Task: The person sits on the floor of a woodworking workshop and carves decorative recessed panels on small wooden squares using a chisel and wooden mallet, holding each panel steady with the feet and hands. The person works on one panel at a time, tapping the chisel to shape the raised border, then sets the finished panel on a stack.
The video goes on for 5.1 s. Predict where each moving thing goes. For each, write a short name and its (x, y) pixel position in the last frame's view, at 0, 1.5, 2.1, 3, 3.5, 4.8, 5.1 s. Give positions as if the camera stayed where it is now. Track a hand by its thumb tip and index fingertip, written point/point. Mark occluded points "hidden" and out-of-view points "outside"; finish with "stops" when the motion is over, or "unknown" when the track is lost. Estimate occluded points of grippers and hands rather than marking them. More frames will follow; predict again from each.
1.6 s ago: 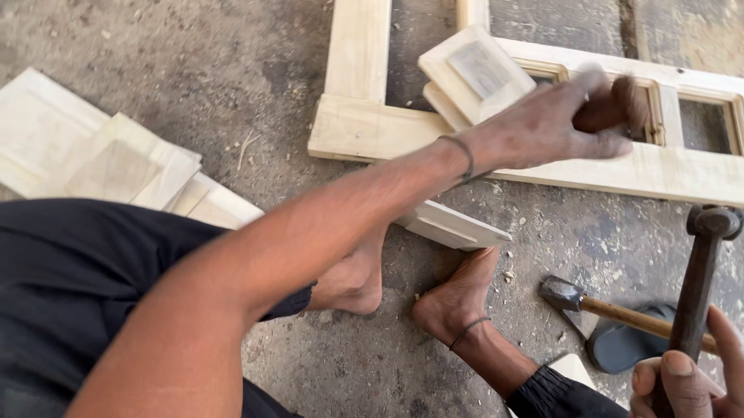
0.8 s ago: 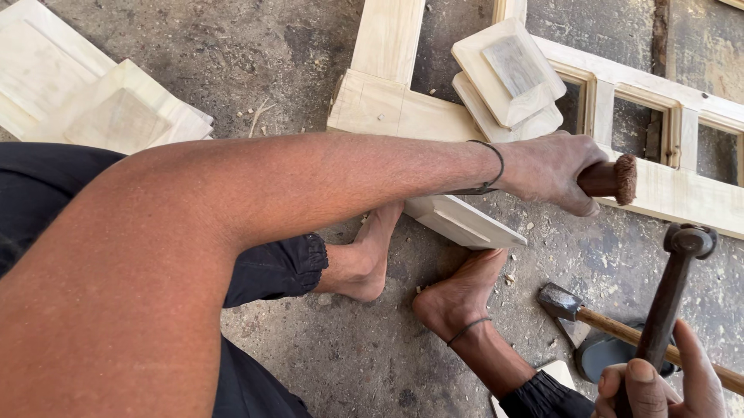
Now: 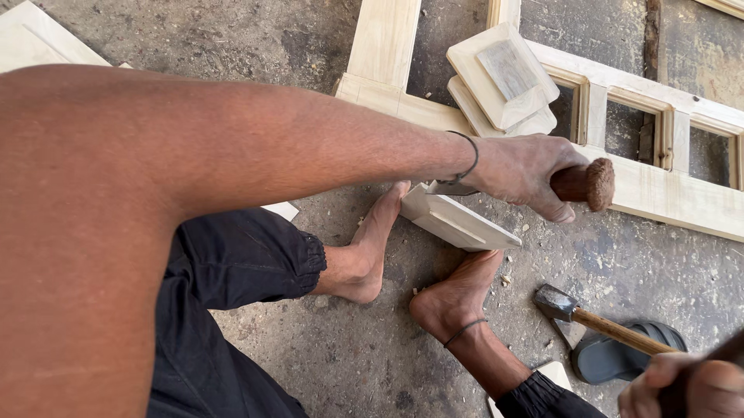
wooden-handled chisel: (529, 186) (510, 153) (510, 152) (472, 139) (463, 139) (454, 142) (448, 143)
dark-handled ball-peen hammer: (711, 369) (660, 254) (675, 272) (605, 247) (623, 225) (639, 214) (594, 199)
left hand: (562, 221)/(565, 204) (548, 191)/(543, 167) (549, 187)/(549, 166) (517, 164)/(504, 146) (519, 148)/(499, 134) (504, 146)/(497, 131) (492, 141)/(478, 133)
right hand: (669, 353)/(713, 316) (629, 296)/(695, 249) (675, 277)/(660, 272) (580, 263)/(599, 220) (606, 270)/(659, 214) (619, 270)/(680, 206) (577, 227)/(608, 159)

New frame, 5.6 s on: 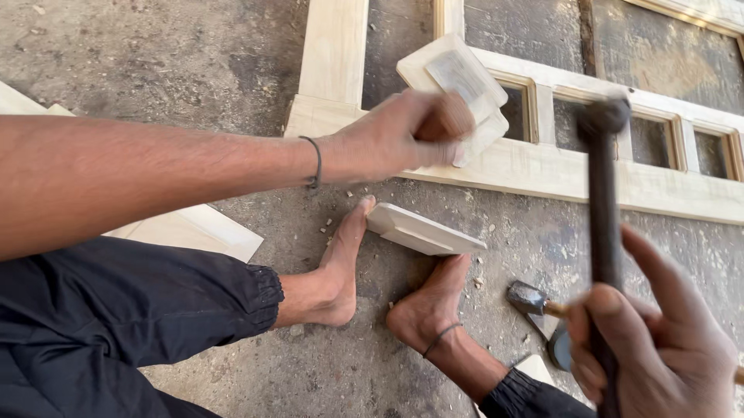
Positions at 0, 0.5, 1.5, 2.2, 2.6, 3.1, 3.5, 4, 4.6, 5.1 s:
wooden-handled chisel: (413, 137) (374, 187) (360, 203) (420, 191) (408, 190) (403, 191) (416, 187) (495, 177) (469, 171) (469, 172)
dark-handled ball-peen hammer: (604, 250) (575, 314) (474, 286) (575, 316) (577, 328) (587, 326) (572, 316) (579, 307) (630, 314) (633, 377)
left hand: (461, 156)/(459, 130) (387, 208)/(394, 196) (384, 262)/(396, 236) (449, 240)/(439, 234) (437, 232)/(432, 227) (430, 228)/(433, 228) (437, 223)/(450, 218) (539, 194)/(538, 170) (520, 193)/(515, 159) (516, 199)/(507, 176)
right hand: (602, 296)/(622, 233) (542, 313)/(546, 295) (464, 244)/(468, 242) (561, 274)/(553, 270) (572, 300)/(550, 297) (581, 300)/(563, 295) (566, 300)/(547, 295) (571, 297)/(555, 293) (646, 300)/(622, 272) (642, 293)/(630, 254)

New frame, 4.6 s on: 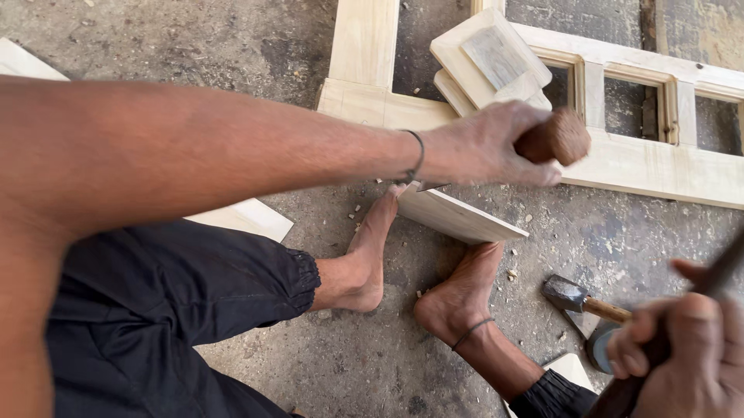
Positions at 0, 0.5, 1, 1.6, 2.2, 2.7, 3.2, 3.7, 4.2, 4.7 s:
wooden-handled chisel: (506, 157) (505, 158) (503, 152) (523, 160) (534, 171) (540, 166) (536, 179) (528, 172) stops
dark-handled ball-peen hammer: (686, 316) (687, 385) (684, 374) (688, 264) (732, 302) (703, 279) (648, 257) (707, 335) (690, 414) (692, 407)
left hand: (563, 180)/(558, 144) (557, 186)/(548, 162) (559, 180)/(536, 157) (571, 190)/(574, 168) (569, 199)/(572, 176) (584, 191)/(593, 153) (565, 197)/(577, 176) (560, 195)/(575, 163) stops
right hand: (707, 302)/(678, 269) (704, 294)/(692, 249) (712, 302)/(707, 262) (659, 280)/(682, 243) (730, 287)/outside (714, 294)/(670, 327) (670, 283)/(644, 300) (717, 305)/(693, 299) (663, 305)/(669, 283) (743, 346)/outside

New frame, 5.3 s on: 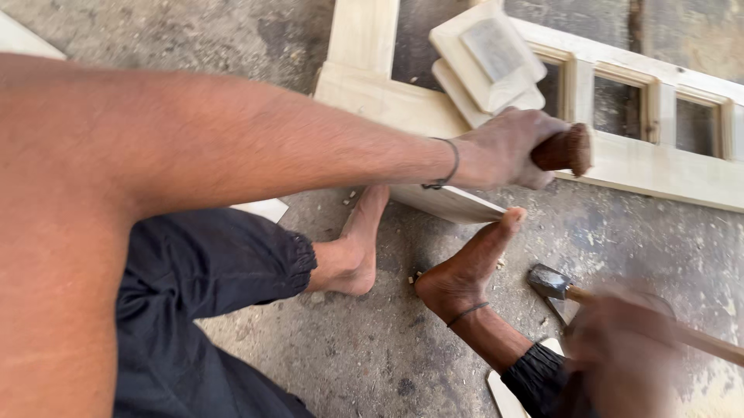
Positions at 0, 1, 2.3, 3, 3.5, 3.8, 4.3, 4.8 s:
wooden-handled chisel: (514, 159) (494, 151) (468, 126) (458, 121) (461, 114) (462, 112) (460, 112) (448, 117)
dark-handled ball-peen hammer: (622, 337) (579, 253) (667, 225) (636, 199) (615, 207) (613, 204) (614, 204) (573, 186)
left hand: (535, 178)/(555, 152) (526, 174)/(543, 144) (522, 133)/(524, 104) (519, 118)/(517, 88) (523, 112)/(515, 88) (523, 106)/(516, 85) (522, 107)/(516, 79) (508, 109)/(502, 89)
right hand: (602, 274)/(635, 236) (573, 281)/(596, 229) (646, 249)/(707, 190) (615, 241)/(679, 173) (597, 243)/(654, 180) (595, 244)/(650, 185) (599, 244)/(652, 186) (565, 216)/(598, 146)

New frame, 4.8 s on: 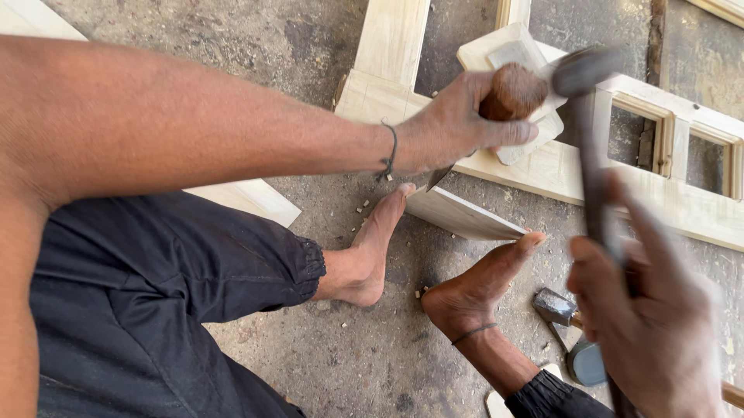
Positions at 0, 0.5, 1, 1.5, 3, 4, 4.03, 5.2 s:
wooden-handled chisel: (474, 137) (473, 141) (466, 136) (419, 158) (545, 173) (540, 191) (538, 195) (560, 224)
dark-handled ball-peen hammer: (600, 221) (618, 219) (649, 247) (691, 323) (674, 349) (640, 337) (643, 338) (677, 283)
left hand: (537, 136)/(530, 115) (534, 143)/(527, 120) (522, 133)/(512, 110) (446, 197)/(454, 199) (604, 147)/(573, 116) (591, 175)/(572, 163) (592, 177)/(575, 164) (633, 225)/(626, 199)
right hand: (591, 250)/(629, 183) (612, 258)/(628, 227) (621, 271)/(676, 211) (687, 348)/(719, 303) (672, 354)/(706, 317) (630, 343)/(674, 307) (635, 344)/(680, 305) (693, 330)/(731, 267)

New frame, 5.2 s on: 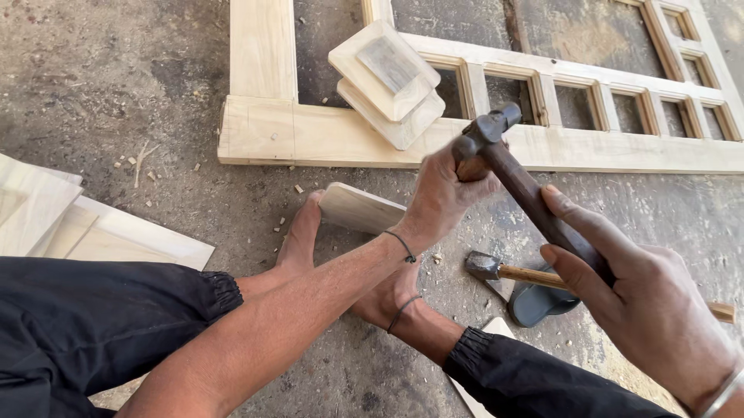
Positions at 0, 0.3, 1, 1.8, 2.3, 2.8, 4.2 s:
wooden-handled chisel: (453, 192) (461, 190) (473, 197) (489, 197) (494, 204) (484, 214) (359, 114)
dark-handled ball-peen hammer: (546, 215) (671, 215) (708, 267) (688, 327) (621, 336) (581, 304) (594, 288)
small square wooden panel: (372, 211) (372, 211) (372, 211) (372, 211) (372, 211) (372, 211) (402, 170)
left hand: (507, 176)/(498, 154) (513, 176)/(504, 150) (527, 182)/(519, 155) (536, 200)/(536, 157) (541, 209)/(544, 175) (542, 222)/(540, 196) (399, 153)/(405, 157)
right hand: (566, 250)/(579, 189) (607, 238)/(631, 172) (657, 265)/(647, 263) (649, 293)/(632, 271) (613, 303)/(634, 262) (571, 300)/(597, 258) (587, 305)/(582, 280)

